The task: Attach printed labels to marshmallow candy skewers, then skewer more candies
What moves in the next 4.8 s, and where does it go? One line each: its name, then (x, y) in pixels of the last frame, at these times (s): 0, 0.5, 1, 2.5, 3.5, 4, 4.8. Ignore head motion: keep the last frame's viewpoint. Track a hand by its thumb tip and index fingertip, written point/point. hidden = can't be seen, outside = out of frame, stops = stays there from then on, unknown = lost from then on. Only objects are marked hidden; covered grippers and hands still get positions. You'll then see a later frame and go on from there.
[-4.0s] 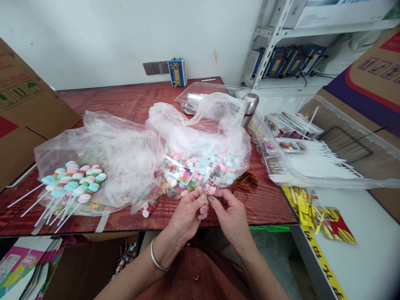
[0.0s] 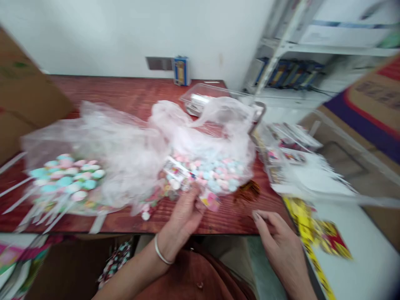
printed clear candy wrapper: (200, 191) (50, 272) outside outside (12, 239) (98, 195) (163, 191)
pink, blue and white marshmallow skewer: (85, 189) (85, 189) (85, 189) (91, 188) (105, 184) (136, 195) (194, 215)
left hand: (201, 182)/(196, 186) (5, 286)/(58, 265) outside/(1, 272) outside outside/(7, 230) (81, 184)/(88, 194) (161, 175)/(162, 177)
right hand: (259, 215)/(255, 216) (79, 202)/(78, 209) (59, 204)/(68, 211) (53, 204)/(66, 214) (93, 200)/(98, 206) unknown

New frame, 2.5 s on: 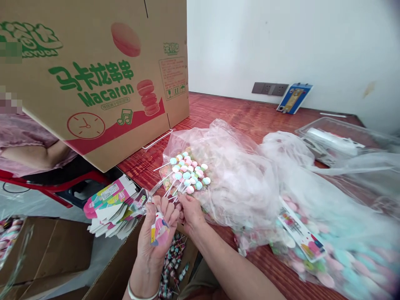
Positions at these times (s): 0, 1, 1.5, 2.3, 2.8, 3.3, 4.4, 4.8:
printed clear candy wrapper: (154, 221) (167, 211) (216, 207) (323, 269) (346, 284) (360, 289) (341, 268) (352, 264)
pink, blue and white marshmallow skewer: (195, 187) (208, 192) (237, 222) outside outside outside outside outside
left hand: (151, 201)/(156, 212) (168, 199)/(168, 203) (217, 194)/(210, 201) (338, 250)/(315, 242) (374, 262)/(332, 256) (371, 262)/(360, 265) (336, 244)/(360, 269) (367, 264)/(383, 286)
right hand: (177, 190)/(179, 202) (204, 204)/(204, 212) unknown

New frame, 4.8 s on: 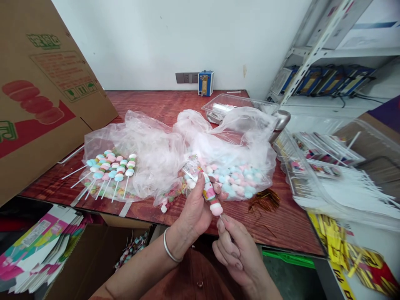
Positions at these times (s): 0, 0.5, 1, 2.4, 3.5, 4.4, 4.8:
printed clear candy wrapper: (199, 177) (204, 180) (200, 184) (201, 181) (208, 183) (213, 187) (215, 187)
pink, blue and white marshmallow skewer: (212, 200) (212, 189) (208, 195) (209, 197) (213, 194) (217, 194) (219, 194)
left hand: (203, 172)/(213, 181) (214, 183)/(222, 192) (204, 172)/(210, 173) (202, 175)/(207, 180) (214, 176)/(216, 184) (229, 202)/(238, 199) (228, 205)/(234, 204)
right hand: (222, 214)/(217, 229) (224, 213)/(218, 218) (222, 220)/(218, 223) (220, 223)/(216, 225) (220, 214)/(217, 222) (229, 212)/(224, 212) (230, 210)/(229, 221)

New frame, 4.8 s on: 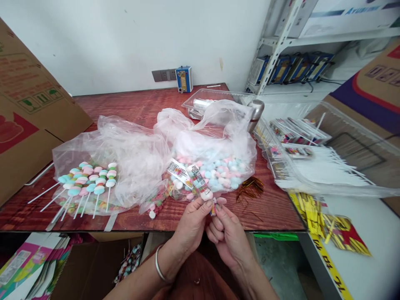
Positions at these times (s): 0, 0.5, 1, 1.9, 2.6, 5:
printed clear candy wrapper: (201, 184) (209, 187) (209, 183) (235, 195) (231, 181) (145, 241)
pink, blue and white marshmallow skewer: (204, 191) (212, 194) (206, 190) (230, 197) (227, 187) (146, 253)
left hand: (213, 200)/(220, 198) (216, 208)/(224, 204) (209, 198)/(211, 199) (216, 203)/(223, 200) (225, 196)/(226, 196) (117, 252)/(146, 249)
right hand: (216, 204)/(217, 215) (218, 210)/(217, 219) (258, 214)/(257, 216) (226, 206)/(224, 220) (227, 198)/(224, 203) (134, 286)/(134, 297)

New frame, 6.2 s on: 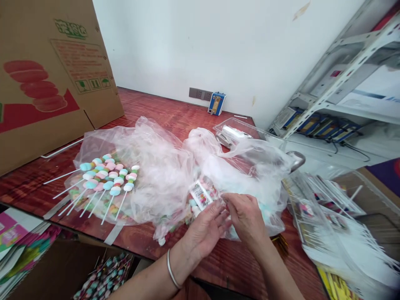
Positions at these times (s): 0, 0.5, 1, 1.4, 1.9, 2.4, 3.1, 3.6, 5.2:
printed clear candy wrapper: (211, 192) (232, 211) (230, 224) (230, 222) (229, 221) (228, 223) (233, 229) (227, 230) (11, 267)
pink and blue marshmallow skewer: (96, 179) (96, 179) (96, 179) (96, 179) (96, 179) (96, 179) (96, 179) (96, 179) (106, 179)
left hand: (220, 204)/(223, 203) (233, 211)/(229, 207) (228, 213)/(221, 215) (224, 212)/(218, 212) (222, 213)/(218, 212) (225, 215)/(218, 212) (236, 228)/(232, 223) (227, 224)/(221, 225) (7, 258)/outside
right hand: (228, 199)/(221, 199) (245, 217)/(244, 222) (256, 229)/(252, 253) (264, 244)/(256, 233) (256, 242)/(255, 234) (254, 243)/(253, 233) (250, 247)/(241, 245) (246, 257)/(247, 241) (77, 194)/(80, 198)

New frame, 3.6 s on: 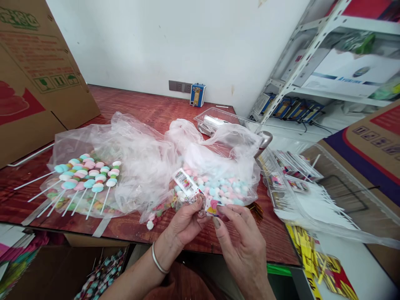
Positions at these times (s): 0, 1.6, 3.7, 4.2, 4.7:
printed clear candy wrapper: (205, 203) outside (184, 199) (193, 201) (198, 202)
pink and blue marshmallow skewer: (75, 178) (85, 178) (211, 237) (212, 236) (208, 226)
left hand: (203, 198)/(201, 201) outside (190, 191)/(188, 191) (202, 191)/(199, 194) (210, 194)/(207, 199)
right hand: (218, 219)/(218, 207) (57, 196)/(61, 200) (224, 276)/(216, 260) (226, 264)/(218, 262) (219, 253)/(214, 253)

